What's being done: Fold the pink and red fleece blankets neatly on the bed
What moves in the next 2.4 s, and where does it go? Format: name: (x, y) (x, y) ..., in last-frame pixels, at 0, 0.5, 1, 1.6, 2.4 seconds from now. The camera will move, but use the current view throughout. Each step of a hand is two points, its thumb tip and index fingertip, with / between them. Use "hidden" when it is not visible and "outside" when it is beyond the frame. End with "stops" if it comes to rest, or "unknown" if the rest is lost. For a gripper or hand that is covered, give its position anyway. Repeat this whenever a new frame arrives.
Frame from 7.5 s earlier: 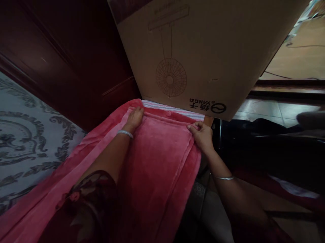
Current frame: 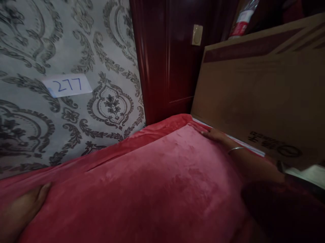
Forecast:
pink fleece blanket: (147, 192) hidden hidden outside outside

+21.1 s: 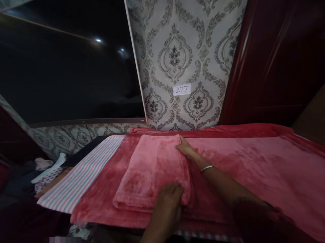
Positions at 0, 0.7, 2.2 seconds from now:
pink fleece blanket: (221, 175) (233, 175) (209, 172)
left hand: (174, 205)/(186, 193) (196, 203)/(205, 193) (141, 203)/(146, 181)
right hand: (174, 145)/(174, 136) (190, 146)/(189, 138) unknown

